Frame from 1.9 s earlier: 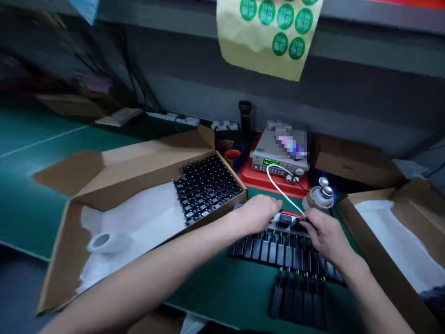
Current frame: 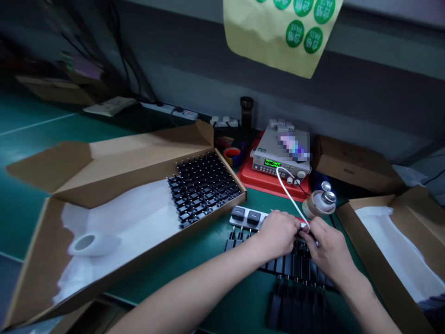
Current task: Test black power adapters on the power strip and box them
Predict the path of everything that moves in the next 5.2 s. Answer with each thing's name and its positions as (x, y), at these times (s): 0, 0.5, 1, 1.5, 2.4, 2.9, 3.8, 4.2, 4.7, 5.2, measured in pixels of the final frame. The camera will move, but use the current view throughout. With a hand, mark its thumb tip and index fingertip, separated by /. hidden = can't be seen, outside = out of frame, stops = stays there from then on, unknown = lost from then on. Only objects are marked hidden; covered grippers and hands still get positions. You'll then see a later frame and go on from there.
white test cable: (289, 196) (286, 196) (287, 199) (291, 194) (281, 199) (279, 200) (273, 200) (319, 182) (275, 200) (276, 199)
right hand: (305, 229)/(309, 240) (304, 227)/(307, 237) (309, 231)/(306, 234) (309, 228)/(307, 231) (305, 229)/(305, 237) (305, 231)/(304, 239) (305, 227)/(304, 235) (317, 221)/(314, 223) (305, 226)/(304, 232) (305, 226)/(303, 233)

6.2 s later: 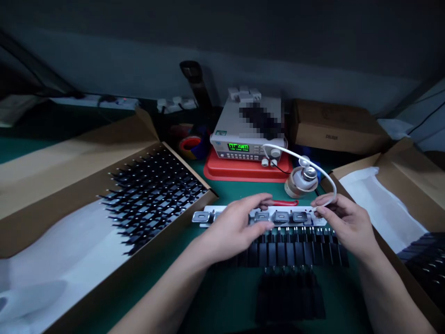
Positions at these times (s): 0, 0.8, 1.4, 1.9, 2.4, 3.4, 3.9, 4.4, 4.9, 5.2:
white test cable: (313, 164) (306, 174) (268, 179) (250, 184) (248, 183) (265, 185) (270, 186) (285, 182) (206, 168) (191, 170)
bunch of black power adapters: (281, 218) (281, 218) (281, 218) (281, 218) (281, 218) (281, 218) (297, 226) (300, 226) (215, 312) (31, 297)
left hand: (273, 222)/(274, 195) (249, 202)/(254, 189) (268, 227)/(271, 202) (274, 232)/(274, 215) (274, 232)/(274, 217) (279, 224)/(280, 215) (293, 234)/(294, 219) (297, 234)/(296, 217) outside/(238, 271) (45, 313)/(80, 235)
right hand: (318, 208)/(317, 207) (317, 213)/(317, 212) (290, 216)/(288, 215) (283, 214)/(286, 223) (283, 214)/(284, 222) (306, 216)/(304, 219) (304, 216)/(302, 217) (310, 216)/(309, 215) (202, 212)/(200, 209) (193, 213)/(180, 219)

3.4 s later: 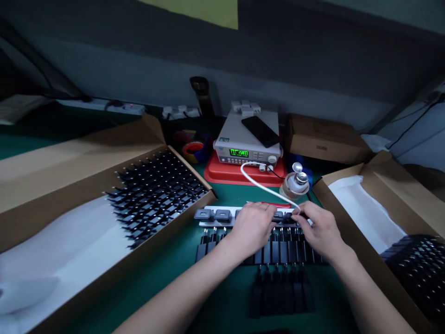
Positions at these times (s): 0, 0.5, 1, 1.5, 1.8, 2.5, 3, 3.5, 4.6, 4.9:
white test cable: (261, 186) (266, 188) (279, 184) (213, 168) (199, 169) (197, 171) (204, 176) stops
bunch of black power adapters: (284, 217) (290, 223) (294, 224) (226, 279) (60, 270) (109, 192) (106, 193) (88, 191) hidden hidden
bunch of black power adapters: (300, 296) (300, 296) (300, 296) (300, 296) (300, 296) (300, 296) (300, 296) (302, 298) (288, 220) (277, 217)
left hand: (273, 224)/(274, 215) (285, 232)/(286, 218) (289, 232)/(288, 217) (224, 320)/(237, 255) (70, 285)/(99, 221) (109, 205)/(103, 189) (109, 179)/(106, 183) (132, 188)/(114, 164) (224, 214)/(227, 214) (217, 221)/(219, 203)
right hand: (297, 215)/(295, 218) (295, 215)/(293, 216) (300, 214)/(299, 213) (206, 206)/(204, 204) (197, 208)/(185, 214) (201, 213)/(194, 203) (309, 269)/(305, 247) (287, 312)/(295, 280) (292, 228)/(284, 220) (281, 223)/(275, 212)

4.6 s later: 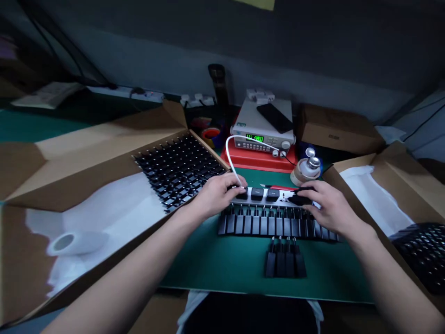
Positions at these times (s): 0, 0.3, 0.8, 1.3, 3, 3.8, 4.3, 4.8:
white test cable: (228, 153) (228, 153) (228, 153) (270, 141) (249, 159) (243, 158) (239, 163) (237, 161)
bunch of black power adapters: (300, 199) (289, 196) (290, 195) hidden hidden hidden hidden hidden
pair of black power adapters: (236, 193) (233, 191) (235, 192) (242, 194) (154, 214) (153, 213) (153, 213) hidden
pair of black power adapters: (226, 224) (226, 224) (226, 224) (226, 224) (226, 224) (220, 226) (234, 192) (234, 191)
left hand: (243, 188)/(246, 188) (237, 194)/(239, 179) (232, 202)/(238, 182) (243, 206)/(245, 189) (153, 196)/(161, 207) (220, 234)/(225, 216) (226, 198)/(237, 192) unknown
right hand: (304, 205)/(297, 197) (294, 201)/(288, 191) (283, 199)/(280, 182) (255, 179)/(253, 179) (255, 186)/(253, 184) (258, 185)/(256, 189) stops

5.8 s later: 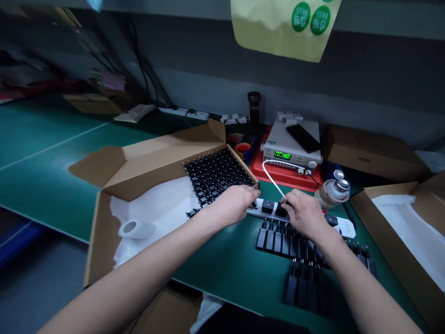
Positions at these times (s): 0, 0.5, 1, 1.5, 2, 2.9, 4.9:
white test cable: (270, 177) (272, 176) (306, 168) (307, 171) (302, 174) (289, 172) hidden
bunch of black power adapters: (282, 210) (282, 210) (289, 209) (288, 209) (289, 209) (294, 219) hidden
left hand: (245, 204)/(261, 199) (280, 213)/(281, 203) (282, 215)/(280, 209) (282, 215)/(281, 208) (282, 214)/(281, 207) (290, 225)/(296, 208) (175, 209)/(186, 187)
right hand: (285, 203)/(284, 205) (286, 202)/(285, 205) (294, 199)/(294, 198) (299, 201)/(299, 201) (304, 206)/(303, 209) (299, 208)/(301, 213) unknown

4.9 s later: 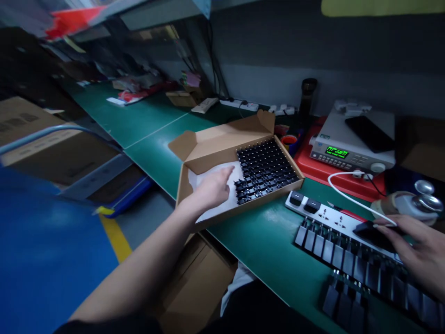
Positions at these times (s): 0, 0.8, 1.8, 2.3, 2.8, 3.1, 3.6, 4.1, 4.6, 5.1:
white test cable: hidden (329, 193) (328, 194) (331, 192) (326, 196) (326, 197) (326, 197) (442, 183) (434, 188) (376, 217)
pair of black power adapters: (305, 238) (303, 233) (338, 216) (341, 221) hidden hidden hidden (368, 230) (368, 231) (350, 221)
left hand: (229, 189)/(237, 171) (297, 242)/(308, 230) (326, 213)/(335, 215) (327, 218)/(342, 214) (363, 234)/(363, 231) (362, 234)/(364, 230) (363, 234)/(362, 230) (363, 238)/(359, 230) (362, 237)/(358, 229) (353, 199)/(359, 200)

